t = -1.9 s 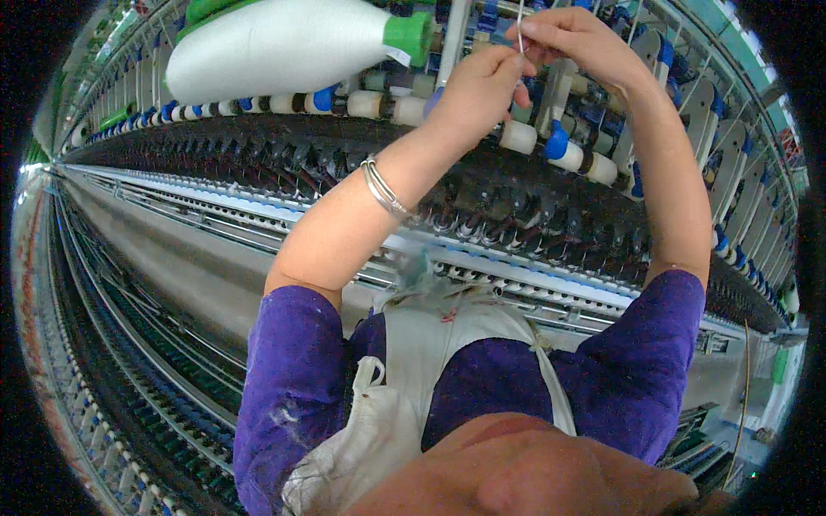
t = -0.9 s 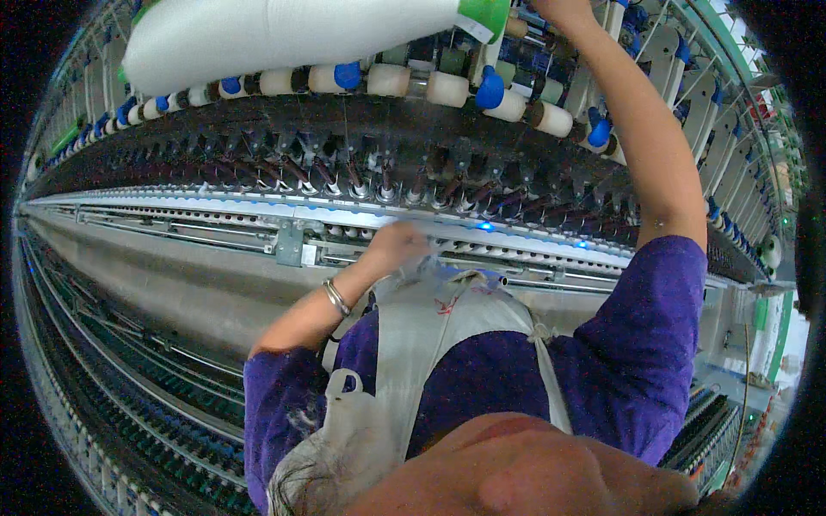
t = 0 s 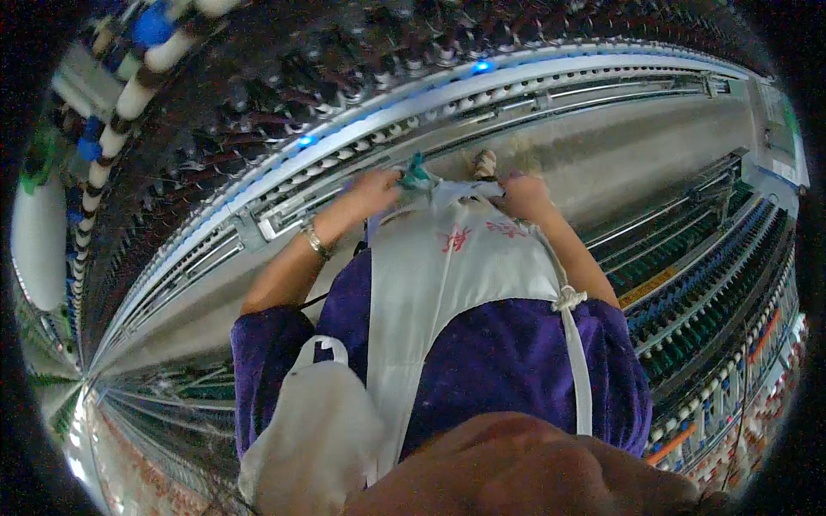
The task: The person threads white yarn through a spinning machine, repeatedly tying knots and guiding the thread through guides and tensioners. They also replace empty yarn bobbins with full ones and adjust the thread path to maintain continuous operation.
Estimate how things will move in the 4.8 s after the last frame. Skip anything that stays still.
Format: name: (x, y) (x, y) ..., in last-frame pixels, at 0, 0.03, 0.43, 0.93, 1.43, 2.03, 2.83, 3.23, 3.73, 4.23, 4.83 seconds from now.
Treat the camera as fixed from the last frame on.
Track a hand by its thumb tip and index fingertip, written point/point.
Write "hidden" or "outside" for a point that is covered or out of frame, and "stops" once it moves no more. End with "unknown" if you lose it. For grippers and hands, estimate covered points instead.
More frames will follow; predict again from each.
full white yarn bobbin on maroon tube: hidden hidden hidden (627, 75) (547, 72) (697, 180) (637, 147) stops
left hand: (399, 181)/(396, 176) (405, 172)/(402, 168) (555, 65)/(559, 71) (598, 58)/(595, 35) (531, 25)/(526, 29) (701, 206)/(677, 197) (481, 95)/(477, 97) (497, 68)/(491, 62) (462, 79)/(456, 79) (500, 28)/(507, 35) (504, 64)/(485, 53)
right hand: (494, 202)/(503, 191) (503, 202)/(512, 191) (592, 168)/(596, 168) (661, 98)/(642, 104) (584, 101)/(563, 87) (610, 54)/(601, 39) (542, 39)/(529, 39) (502, 71)/(495, 70) (495, 57)/(498, 52) (516, 58)/(510, 56) (550, 66)/(533, 67)

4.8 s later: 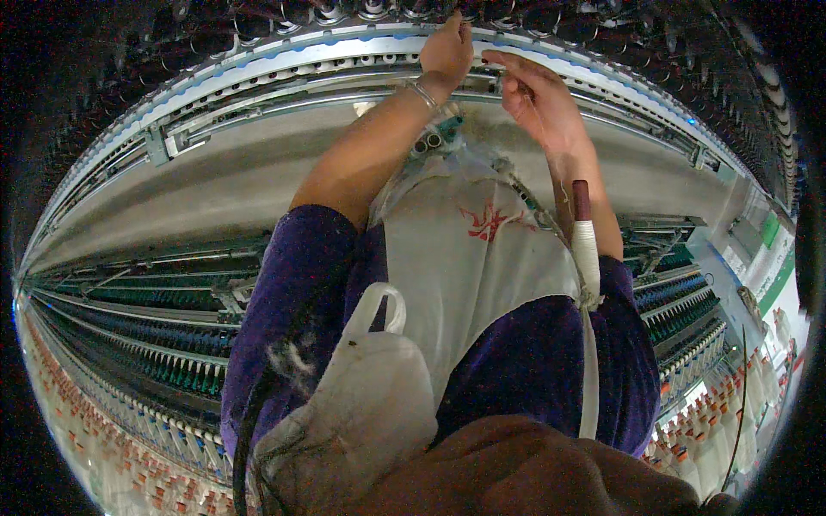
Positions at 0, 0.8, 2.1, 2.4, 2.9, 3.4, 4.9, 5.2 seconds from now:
left hand: (470, 36)/(454, 16) (497, 1)/(511, 9) (460, 4)/(474, 5) (361, 38)/(357, 34) (352, 31)/(357, 36) outside (456, 5)/(470, 3) (456, 42)/(482, 67)
right hand: (515, 65)/(492, 57) (494, 45)/(480, 49) (544, 11)/outside (447, 40)/(451, 35) (450, 21)/(450, 11) (466, 46)/(457, 45) (473, 33)/(467, 37) outside

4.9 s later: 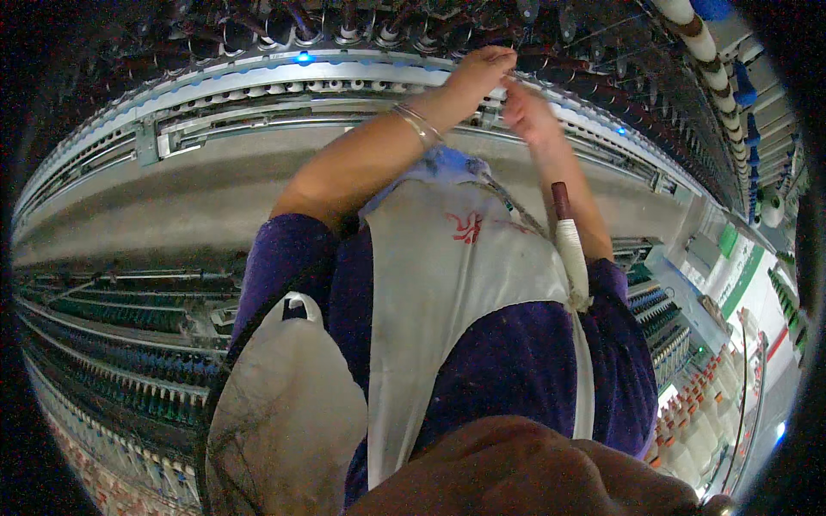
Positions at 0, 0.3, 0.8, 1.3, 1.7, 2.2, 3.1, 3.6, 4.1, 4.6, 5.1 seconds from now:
thin white yarn thread: hidden (558, 101) hidden hidden hidden hidden hidden hidden hidden hidden (362, 95)
left hand: (510, 57)/(515, 56) (542, 95)/(554, 115) (523, 104)/(535, 135) (346, 30)/(360, 35) (330, 82)/(332, 86) (282, 59)/(299, 51) (296, 39)/(300, 37) (239, 72)/(239, 75) outside/(284, 29) (325, 40)/(326, 37) (336, 64)/(321, 34)
right hand: (510, 80)/(504, 82) (562, 38)/(540, 28) unknown

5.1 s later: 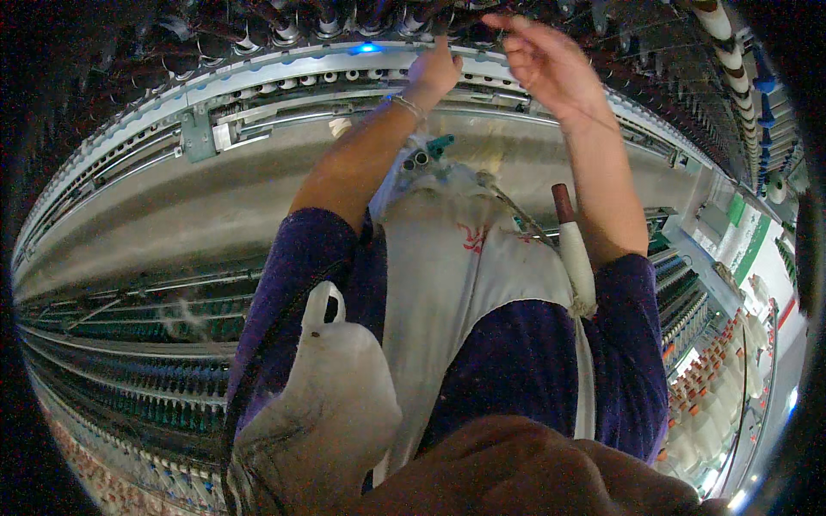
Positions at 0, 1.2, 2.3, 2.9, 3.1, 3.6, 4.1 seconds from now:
thin white yarn thread: (587, 116) hidden hidden hidden hidden (524, 212) (494, 209)
left hand: (458, 59)/(440, 28) (540, 144)/(546, 165) (296, 60)/(297, 61) outside/(372, 8) outside (279, 129)/(251, 84) outside

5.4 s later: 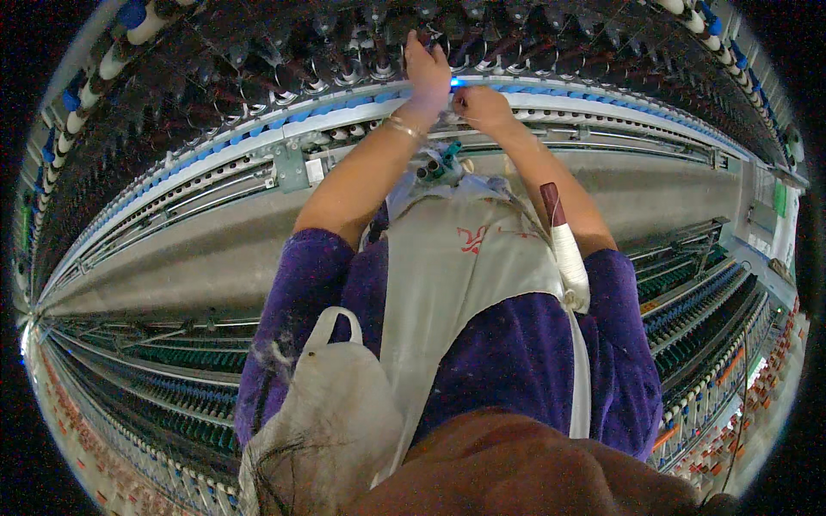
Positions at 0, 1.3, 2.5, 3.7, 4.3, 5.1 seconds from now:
nearly empty maroon bobbin: hidden (363, 112) (563, 132) (471, 129) (483, 183) (396, 187)
thin white yarn thread: hidden (498, 172) hidden hidden (578, 247) (558, 235)
left hand: (434, 43)/(414, 32) (331, 83)/(337, 74) (513, 152)/(502, 130) (446, 6)/(462, 13) (516, 114)/(510, 115) (391, 216)/(402, 195)
right hand: (457, 104)/(459, 103) (409, 115)/(406, 113) (639, 134)/(627, 153) (538, 175)/(530, 183) (599, 159)/(583, 180) (513, 154)/(522, 147)

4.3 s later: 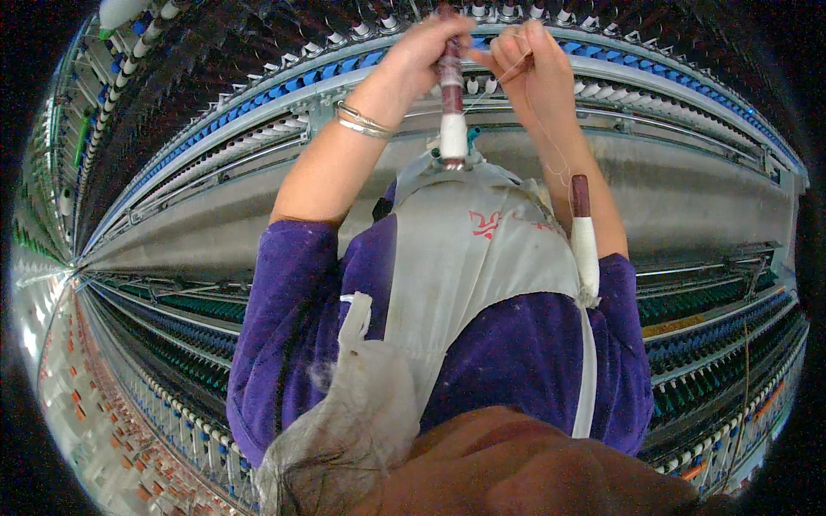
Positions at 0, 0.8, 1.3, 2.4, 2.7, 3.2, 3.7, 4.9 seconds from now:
nearly empty maroon bobbin: (452, 90) (359, 87) (350, 58) (538, 21) (508, 10) (430, 7) (429, 5) outside
thin white yarn thread: (549, 135) (556, 165) hidden (531, 141) hidden hidden hidden (514, 25)
left hand: (468, 19)/(470, 25) (351, 108)/(371, 100) (337, 81)/(347, 66) (500, 47)/(488, 40) (445, 37)/(444, 1) (373, 34)/outside outside/(378, 11) outside/(468, 4)
right hand: (537, 23)/(531, 51) (491, 72)/(503, 67) (697, 124)/(690, 121) (576, 22)/outside (601, 50)/(589, 53) (721, 156)/(712, 137) (699, 129)/(692, 136) (530, 78)/(520, 75)

